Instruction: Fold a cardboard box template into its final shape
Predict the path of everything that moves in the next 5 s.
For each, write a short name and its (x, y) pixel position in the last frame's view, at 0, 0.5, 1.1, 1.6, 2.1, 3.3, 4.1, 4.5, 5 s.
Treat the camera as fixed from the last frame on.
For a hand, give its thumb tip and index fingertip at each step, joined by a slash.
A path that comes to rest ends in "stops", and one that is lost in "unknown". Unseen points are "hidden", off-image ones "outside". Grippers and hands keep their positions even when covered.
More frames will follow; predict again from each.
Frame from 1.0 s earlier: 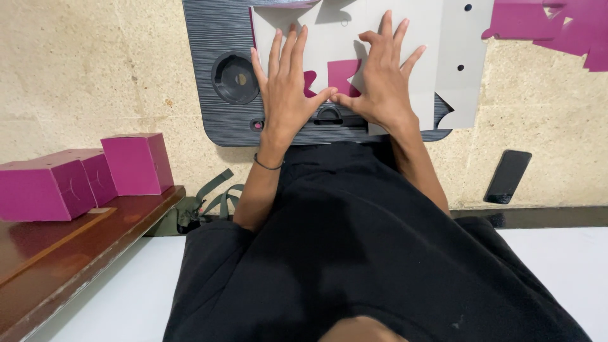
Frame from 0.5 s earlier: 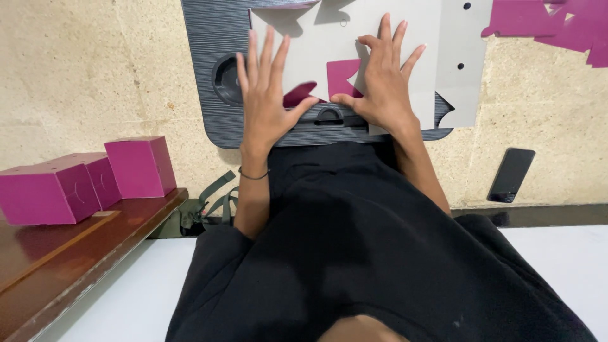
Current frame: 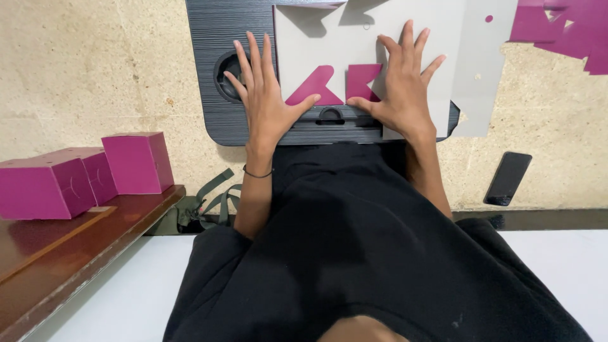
left hand: (324, 93)/(263, 37) (327, 93)/(266, 38) (299, 100)/(276, 44) (295, 101)/(281, 45) (286, 90)/(282, 50) (290, 111)/(275, 12) (283, 64)/(280, 45) (281, 56)/(285, 51) (280, 55)/(290, 60)
right hand: (342, 101)/(380, 39) (338, 100)/(383, 30) (336, 102)/(379, 32) (336, 101)/(377, 30) (338, 102)/(377, 30) (338, 103)/(379, 31) (338, 99)/(381, 30) (350, 86)/(390, 32) (520, 142)/(546, 144)

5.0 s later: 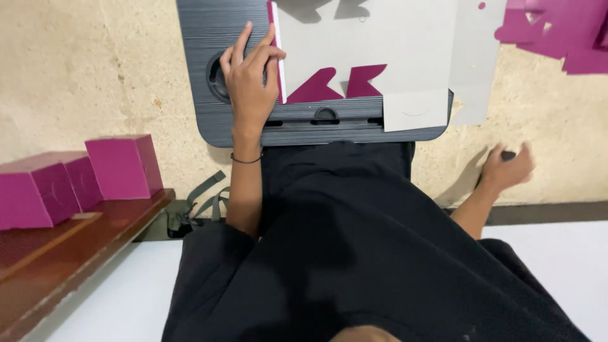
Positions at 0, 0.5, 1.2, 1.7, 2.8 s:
right hand: (505, 139)/(530, 141) (491, 156)/(508, 149) (487, 163)/(508, 150) (485, 161)/(509, 152) (496, 157)/(510, 151)

